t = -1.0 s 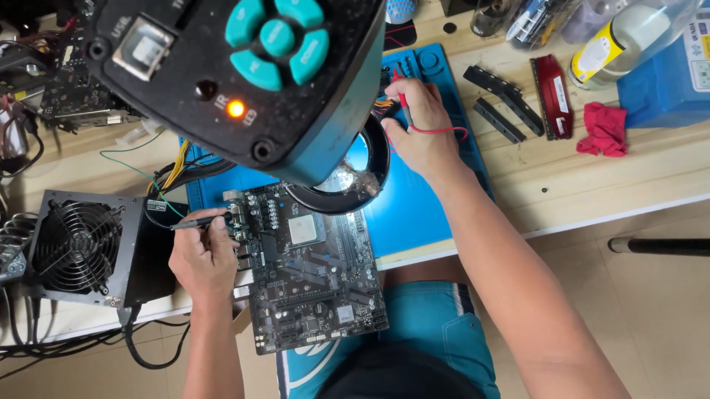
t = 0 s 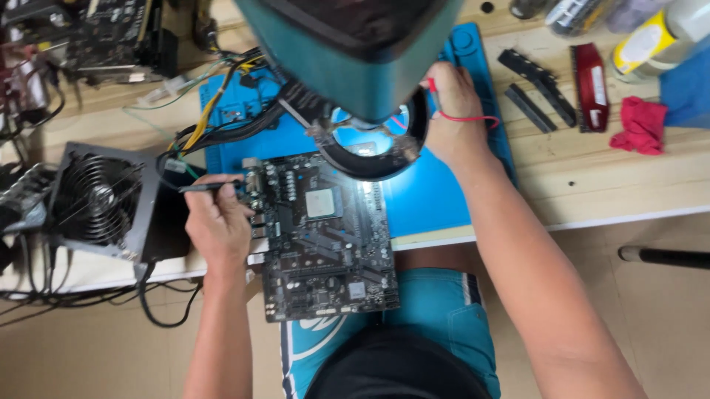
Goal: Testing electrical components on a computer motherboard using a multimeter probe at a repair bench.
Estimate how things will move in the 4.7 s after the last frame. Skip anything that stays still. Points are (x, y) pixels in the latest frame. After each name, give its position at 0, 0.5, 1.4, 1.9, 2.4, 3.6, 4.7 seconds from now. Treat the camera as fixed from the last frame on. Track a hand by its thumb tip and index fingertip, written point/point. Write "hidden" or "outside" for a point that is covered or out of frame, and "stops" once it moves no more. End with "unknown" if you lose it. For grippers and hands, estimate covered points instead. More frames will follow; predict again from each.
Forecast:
red multimeter probe: (433, 92) (428, 120) (417, 178) (422, 181) (413, 179) (406, 174) (414, 173)
black multimeter probe: (210, 186) (216, 185) (226, 186) (227, 186) (230, 185) (236, 184) (238, 184)
left hand: (222, 185)/(224, 185) (229, 187)/(229, 180) (234, 188)/(234, 180) (234, 187)/(235, 180) (240, 186)/(240, 188) (246, 187)/(247, 188) (247, 186)/(248, 189)
right hand: (426, 111)/(427, 85) (407, 82)/(417, 57) (391, 173)/(391, 172) (388, 180)/(390, 176) (390, 182)/(395, 186) (386, 174)/(393, 186) (397, 176)/(397, 180)

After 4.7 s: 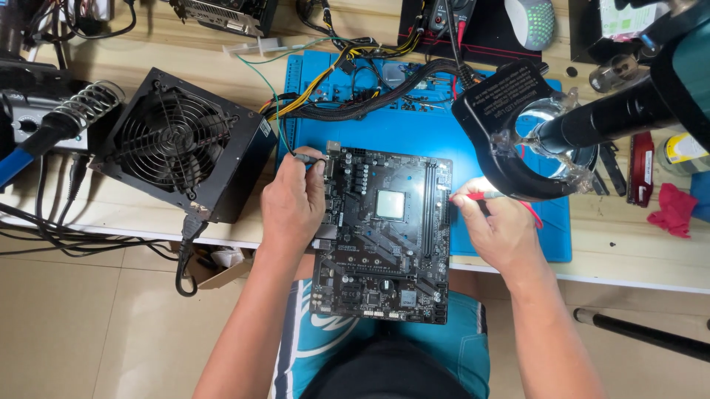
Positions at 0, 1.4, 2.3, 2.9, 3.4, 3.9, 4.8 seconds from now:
red multimeter probe: (480, 195) (508, 130) (509, 135) hidden hidden hidden hidden
black multimeter probe: (306, 160) (287, 156) (286, 155) (288, 153) (290, 152) (291, 153) (296, 151)
left hand: (315, 164)/(314, 168) (299, 156)/(300, 153) (299, 156)/(299, 152) (300, 156)/(303, 150) stops
right hand: (464, 194)/(460, 198) (487, 138)/(493, 120) (481, 145)/(490, 141) (466, 149)/(477, 130) (478, 144)/(483, 135) (493, 136)/(489, 136) (526, 151)/(503, 162)

